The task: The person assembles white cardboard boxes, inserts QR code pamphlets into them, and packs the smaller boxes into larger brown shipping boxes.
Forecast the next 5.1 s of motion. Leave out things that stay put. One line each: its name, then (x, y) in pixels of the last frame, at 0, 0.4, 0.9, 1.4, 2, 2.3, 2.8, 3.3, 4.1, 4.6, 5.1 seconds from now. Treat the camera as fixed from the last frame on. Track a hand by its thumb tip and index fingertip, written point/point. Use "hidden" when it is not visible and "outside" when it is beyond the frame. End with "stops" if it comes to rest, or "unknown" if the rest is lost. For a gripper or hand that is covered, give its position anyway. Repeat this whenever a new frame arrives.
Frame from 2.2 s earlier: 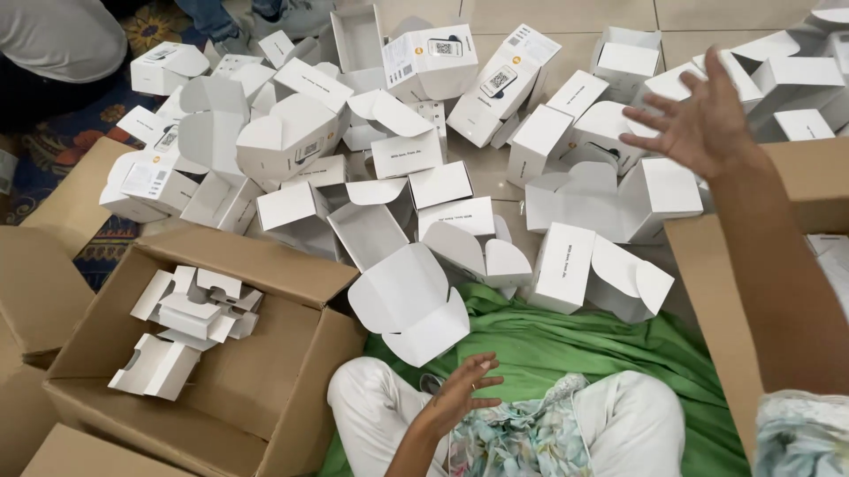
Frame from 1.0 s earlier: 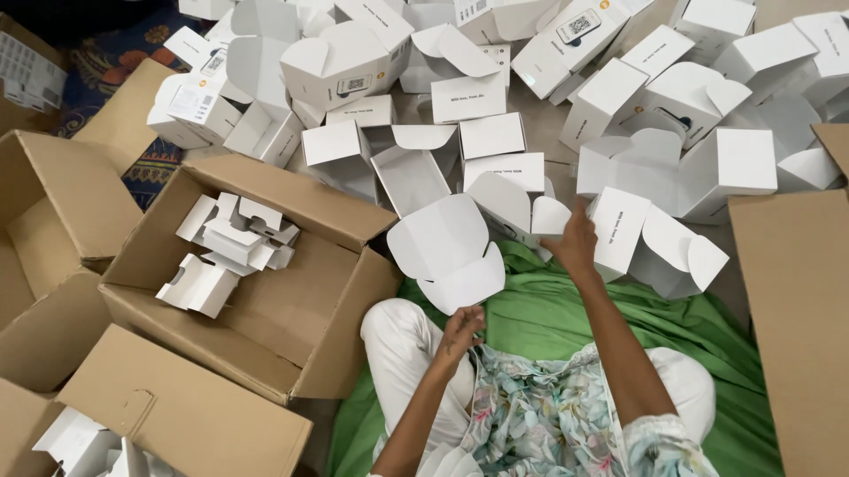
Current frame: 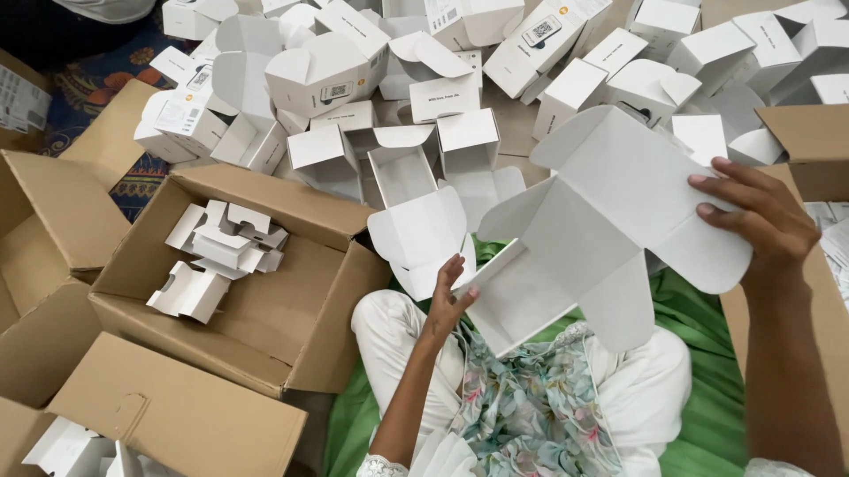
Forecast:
white Jio product box: (564, 252) (544, 248) (518, 265) (530, 256) stops
QR code pamphlet: hidden hidden outside outside outside outside (698, 353) (706, 378) stops
left hand: (477, 289)/(456, 258) (485, 301)/(478, 297) (491, 309)/(479, 297) (596, 319)/(596, 295) (716, 397)/(711, 383) (712, 392)/(704, 382) (693, 361)/(689, 374) (708, 375)/(700, 385) stops
right hand: (691, 210)/(707, 214) (641, 170)/(632, 150) (602, 296)/(606, 278) outside outside outside (759, 346)/(751, 321) outside outside outside outside

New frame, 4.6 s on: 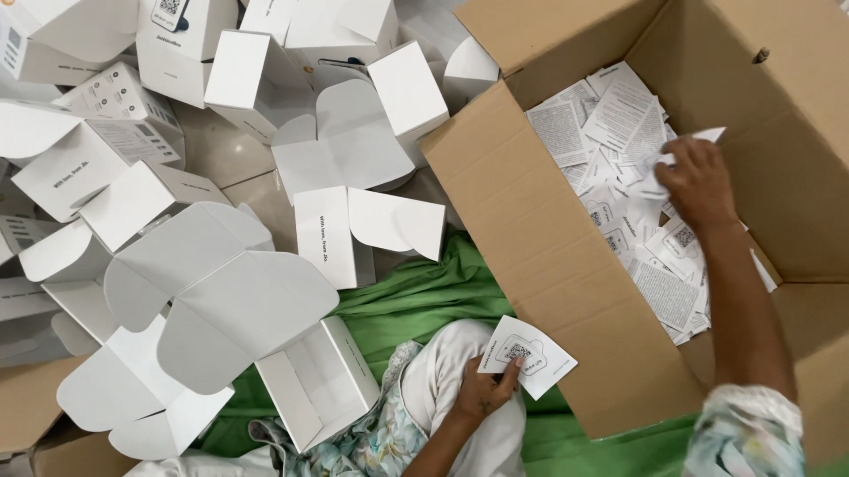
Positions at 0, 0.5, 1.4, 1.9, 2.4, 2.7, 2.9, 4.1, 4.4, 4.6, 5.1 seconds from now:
QR code pamphlet: (525, 356) (527, 355) (512, 351) (516, 345) (521, 349) (487, 366) (439, 372) hidden hidden hidden hidden
white Jio logo booklet: (687, 148) (731, 185) (547, 315) (527, 359) (530, 358) (476, 353) (429, 362) (338, 379) stops
small white paper slip: hidden hidden hidden (664, 141) (653, 123) (474, 345) (422, 365) hidden hidden hidden hidden
left hand: (519, 359)/(521, 367) (521, 360)/(521, 366) (495, 354)/(512, 361) (515, 353)/(516, 358) (524, 352)/(519, 351) (462, 346)/(464, 339) (399, 355)/(410, 357) (46, 461)/(10, 475) (36, 461)/outside outside outside
right hand: (670, 166)/(664, 171) (719, 253)/(729, 230) (567, 326)/(555, 293) (662, 144)/(660, 148) (646, 123)/(664, 120) (475, 354)/(482, 346) (417, 374)/(425, 370) outside outside outside outside

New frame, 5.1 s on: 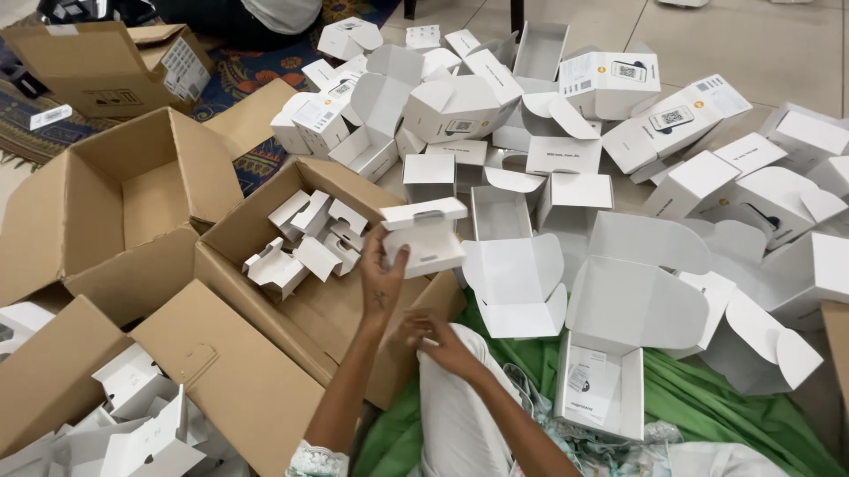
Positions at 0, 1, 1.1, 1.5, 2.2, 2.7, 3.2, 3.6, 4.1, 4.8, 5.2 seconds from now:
white Jio product box: (613, 344) (613, 344) (613, 344) (613, 344) (613, 344) (608, 352) (600, 357) (595, 353) (591, 352) (599, 361) (599, 361)
small white cardboard insert: (424, 238) (618, 389) (615, 383) (608, 388) (608, 368) (617, 369) (597, 374) (595, 370) (592, 372) (592, 383) (592, 383)
left hand: (406, 248)/(394, 226) (587, 374)/(584, 353) (585, 359)/(572, 330) (593, 382)/(587, 359) (604, 356)/(603, 339) (610, 356)/(612, 333) (573, 347)/(607, 335) (583, 350)/(613, 339) (573, 358)/(575, 352) outside outside
right hand: (410, 342)/(408, 316) (659, 406)/(662, 384) (649, 412)/(657, 397) (595, 453)/(623, 434) (623, 464)/(634, 448) (618, 425)/(632, 412) (621, 430)/(634, 418) (618, 425)/(629, 416) (617, 424)/(626, 416) outside outside

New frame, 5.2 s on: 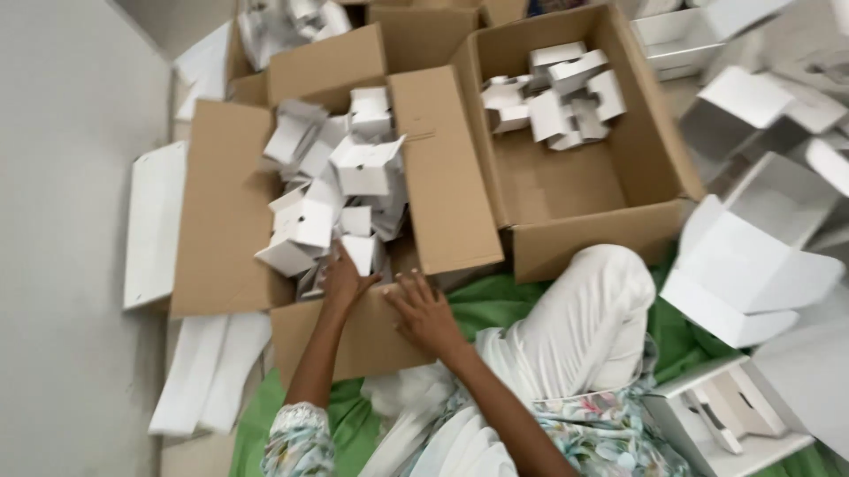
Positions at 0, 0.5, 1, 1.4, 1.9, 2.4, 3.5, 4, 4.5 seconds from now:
large white cardboard insert with hole: (356, 256) (389, 190) (773, 318) (759, 396) (784, 445) (735, 462) (803, 460) (791, 440) (784, 427)
left hand: (380, 276)/(332, 238) (371, 203)/(352, 163) (727, 302)/(738, 296) (760, 370)/(776, 368) (721, 406)/(724, 360) (696, 420)/(713, 405) (726, 423)/(812, 393) (697, 387)/(796, 364) (724, 372)/(787, 364)
right hand: (397, 327)/(385, 290) (447, 313)/(452, 279) (816, 424)/(837, 399) (791, 463)/(848, 445) outside/(763, 476) outside outside outside (774, 474)/outside

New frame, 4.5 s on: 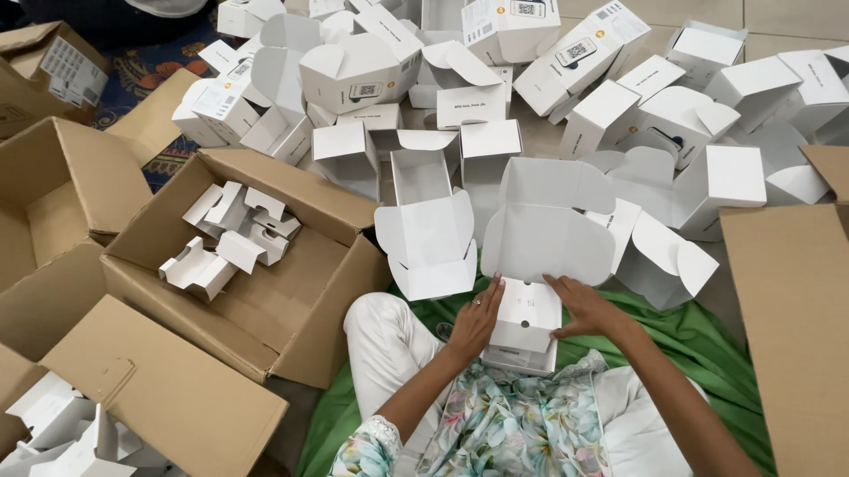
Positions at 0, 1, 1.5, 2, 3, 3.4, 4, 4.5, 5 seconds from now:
white Jio product box: (531, 291) (531, 291) (531, 291) (534, 294) (540, 323) (544, 325) (536, 335) (529, 337) (535, 323)
left hand: (483, 311)/(494, 278) (499, 322)/(502, 282) (504, 315)/(504, 291) (495, 264)/(492, 256) (501, 315)/(497, 301) (502, 325)/(497, 291) (462, 301)/(469, 297) (500, 327)/(487, 318) (508, 284)/(505, 289)
right hand: (554, 339)/(545, 273) (548, 334)/(549, 301) (534, 319)/(555, 289) (592, 261)/(604, 266) (568, 320)/(571, 323) (564, 337)/(565, 327) (620, 328)/(606, 317) (551, 346)/(564, 333) (598, 307)/(575, 326)

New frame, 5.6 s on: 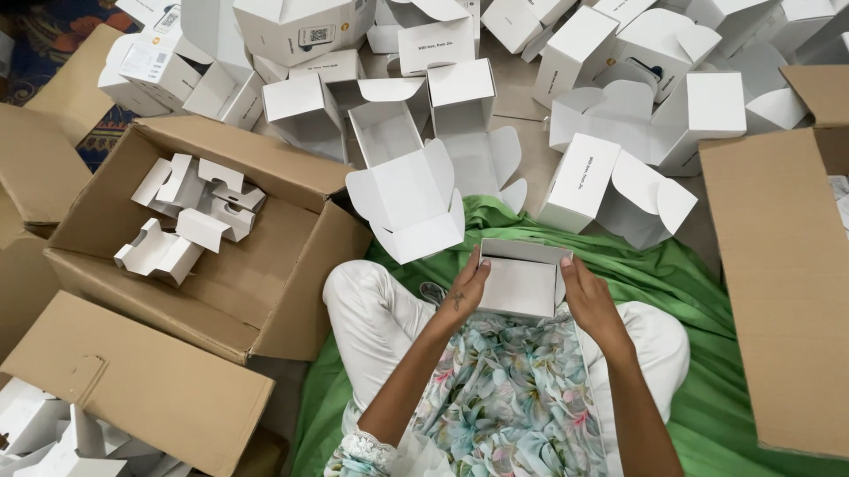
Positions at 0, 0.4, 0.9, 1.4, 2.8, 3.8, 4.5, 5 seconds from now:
white Jio product box: (520, 280) (522, 284) (517, 288) (509, 300) hidden hidden hidden hidden
white Jio product box: (398, 166) (398, 166) (398, 166) (398, 166) (398, 166) (396, 173) (474, 358) (525, 253)
left hand: (486, 262)/(477, 247) (496, 305)/(473, 255) (477, 312)/(495, 283) (457, 286)/(456, 283) (468, 304)/(469, 297) (398, 210)/(408, 198) (358, 280)/(354, 286) (402, 179)/(377, 162)
right hand: (567, 259)/(563, 252) (565, 274)/(562, 252) (537, 330)/(541, 293) (557, 345)/(532, 332) (605, 217)/(586, 213) (548, 305)/(538, 301) (584, 362)/(555, 360) (541, 354)/(552, 322)

